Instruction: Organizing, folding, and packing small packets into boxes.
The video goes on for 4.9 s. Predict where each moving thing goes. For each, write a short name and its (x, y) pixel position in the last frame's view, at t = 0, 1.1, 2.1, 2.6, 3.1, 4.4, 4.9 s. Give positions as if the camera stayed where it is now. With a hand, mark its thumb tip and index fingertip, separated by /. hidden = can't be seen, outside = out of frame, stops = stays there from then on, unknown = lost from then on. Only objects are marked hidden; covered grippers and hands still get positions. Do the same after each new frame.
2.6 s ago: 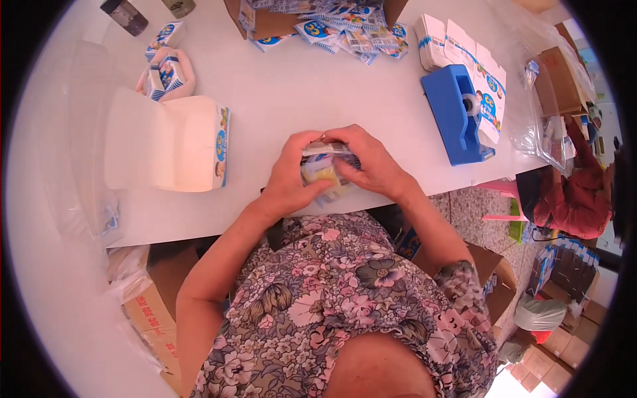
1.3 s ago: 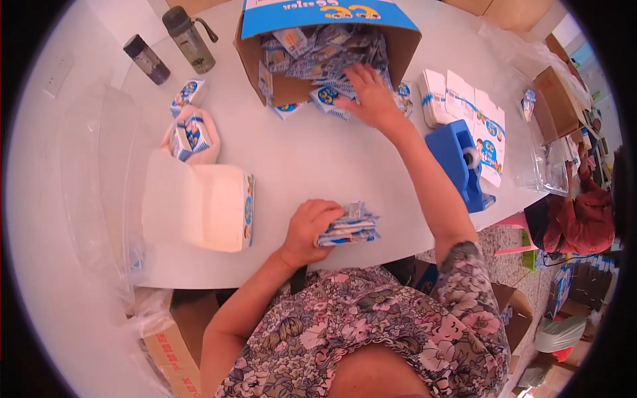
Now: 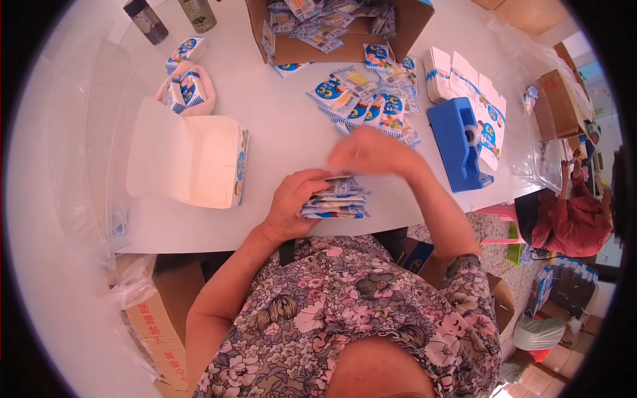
stack of blue and white candy packets: (334, 199) (336, 193) (339, 194) (337, 194) (338, 187) (341, 185) (342, 178)
left hand: (328, 208)/(328, 183) (333, 209)/(326, 177) (333, 211)/(324, 179) (332, 206)/(319, 173) (333, 215)/(300, 143) (350, 228)/(325, 150) (317, 240)/(231, 184)
right hand: (340, 152)/(330, 147) (355, 90)/(356, 91) (366, 103)/(352, 101) (337, 193)/(345, 177) (345, 214)/(341, 156) (338, 219)/(348, 149) (342, 201)/(348, 156)

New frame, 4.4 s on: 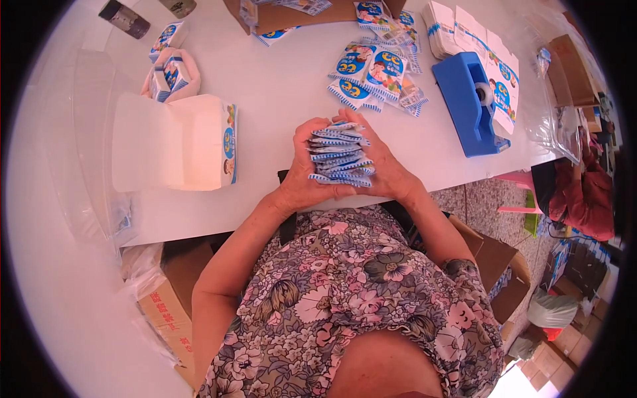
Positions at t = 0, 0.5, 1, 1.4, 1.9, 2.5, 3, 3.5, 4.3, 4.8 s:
white carton with open lid: (182, 144) (182, 144) (182, 144) (189, 139) (208, 138) (199, 142) (196, 139) (196, 139) (193, 128) (189, 138)
stack of blue and white candy packets: (339, 154) (338, 147) (305, 147) (317, 135) (210, 168) (209, 165) (209, 165) (209, 165) (198, 154) (206, 162)
left hand: (354, 200)/(321, 118) (315, 216)/(217, 165) (255, 186)/(163, 186) (237, 172)/(167, 166) (252, 185)/(184, 166) (247, 186)/(175, 168) (273, 229)/(263, 211) (279, 207)/(272, 198) (252, 177)/(231, 158) (245, 183)/(228, 163)
right hand: (341, 191)/(346, 115) (342, 172)/(345, 122) (331, 163)/(326, 126) (329, 153)/(331, 117) (220, 178)/(223, 148) (311, 150)/(284, 140) (303, 159)/(293, 147) (303, 187)/(299, 154) (233, 131)/(227, 119) (301, 117)/(305, 106)

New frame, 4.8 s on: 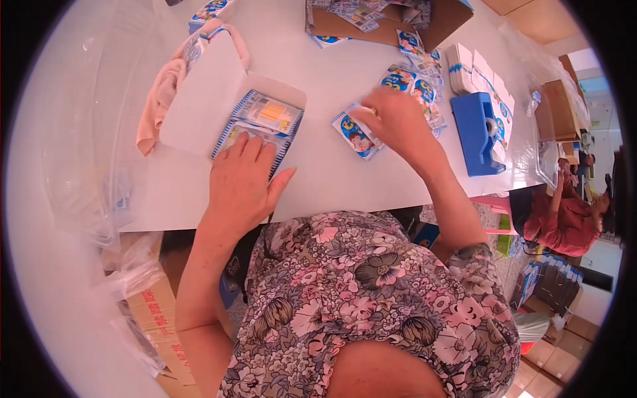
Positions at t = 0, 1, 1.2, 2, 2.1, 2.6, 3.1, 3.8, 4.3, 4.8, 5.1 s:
stack of blue and white candy packets: (249, 142) (243, 133) (252, 127) (245, 151) stops
stack of blue and white candy packets: hidden hidden hidden (310, 164) (326, 164) (347, 173) (363, 177) (366, 174) (371, 182) stops
packet of multicolored candy sticks: hidden hidden hidden (402, 106) (404, 108) (404, 108) (404, 108) (373, 163) hidden hidden hidden
left hand: (288, 172)/(271, 148) (287, 166)/(276, 136) (277, 156)/(263, 128) (321, 193)/(328, 164) (330, 193)/(337, 163) (333, 179)/(333, 150) (360, 186)/(361, 169) (353, 177)/(364, 166) (358, 188)/(363, 174) stops
right hand: (351, 118)/(355, 108) (290, 122)/(284, 114) (311, 125)/(307, 113) (396, 163)/(404, 131) (400, 165)/(409, 136) (361, 183)/(359, 160) (378, 167)/(384, 147) (389, 165)/(383, 156) (405, 148)/(401, 136) (401, 170)/(391, 157) (392, 183)/(383, 161)

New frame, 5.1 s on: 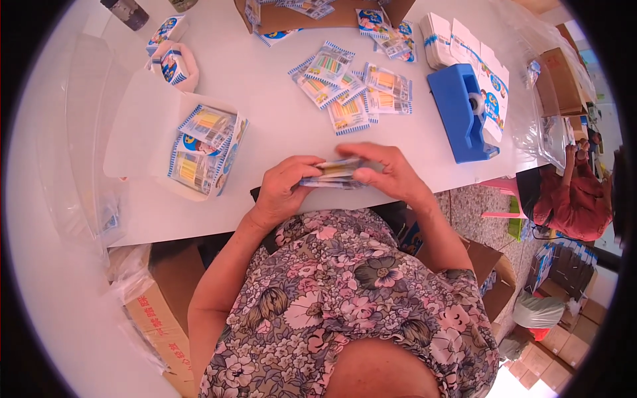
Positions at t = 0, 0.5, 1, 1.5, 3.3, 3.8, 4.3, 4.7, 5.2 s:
left hand: (317, 185)/(319, 170) (317, 182)/(320, 163) (315, 187)/(319, 167) (317, 189)/(322, 166) (321, 185)/(322, 156) (321, 188)/(321, 169) (320, 189)/(317, 164) stops
right hand: (352, 179)/(343, 156) (356, 193)/(359, 172) (402, 96)/(398, 82) (387, 122)/(386, 101) (351, 190)/(361, 173) (402, 110)/(402, 99) (321, 60)/(348, 64) (347, 77)/(345, 74) (320, 75)/(332, 66)

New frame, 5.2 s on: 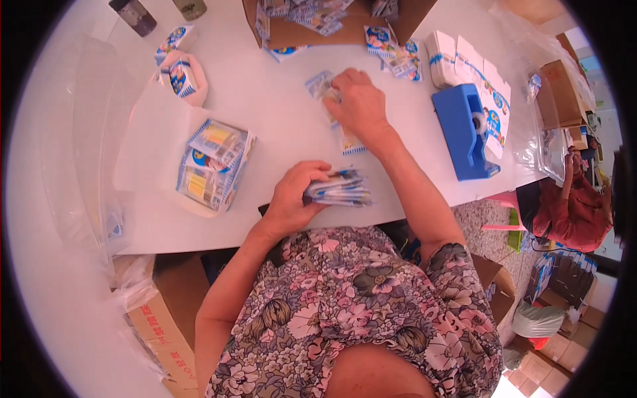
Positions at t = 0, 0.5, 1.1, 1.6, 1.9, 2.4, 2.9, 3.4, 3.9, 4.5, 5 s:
packet of yellow candy sticks: (350, 141) (350, 141) (350, 141) (350, 141) (350, 141) (350, 141) (350, 141) (352, 128) hidden hidden hidden
left hand: (329, 202)/(324, 179) (329, 203)/(324, 178) (329, 202)/(323, 176) (328, 203)/(323, 176) (328, 203)/(323, 175) (330, 204)/(317, 174) (332, 208)/(327, 176) (333, 208)/(328, 174) (334, 211)/(330, 175) stops
right hand: (327, 93)/(339, 84) (358, 157)/(359, 152) (360, 217)/(368, 197) (360, 213)/(369, 203) (360, 211)/(369, 202) (348, 208)/(362, 164) (356, 111)/(355, 102) (354, 132)/(366, 121) (366, 127)/(376, 113) (377, 47)/(388, 38) (379, 114)/(370, 100)

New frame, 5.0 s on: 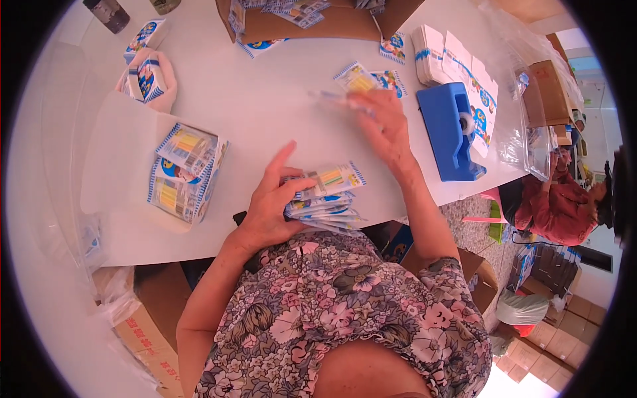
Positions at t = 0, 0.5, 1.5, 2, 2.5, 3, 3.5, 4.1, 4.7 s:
stack of blue and white candy packets: (323, 201) (326, 203) (325, 205) (324, 200) (325, 183) (317, 182) (341, 169) (328, 169) (331, 182)
candy packet with blue logo: (393, 47) (393, 47) (391, 49) (327, 177) hidden hidden hidden hidden hidden
left hand: (310, 221)/(315, 184) (311, 223)/(315, 179) (312, 228)/(307, 177) (313, 226)/(314, 180) (309, 222)/(284, 148) (332, 213)/(292, 130) (324, 205)/(278, 135) (333, 207)/(307, 128) (344, 207)/(314, 131)
right hand: (362, 116)/(353, 101) (359, 116)/(362, 101) (380, 61)/(389, 62) (353, 183)/(337, 158) (337, 209)/(323, 143) (322, 207)/(328, 144) (337, 188)/(344, 135) (328, 214)/(330, 132) (327, 233)/(328, 141)

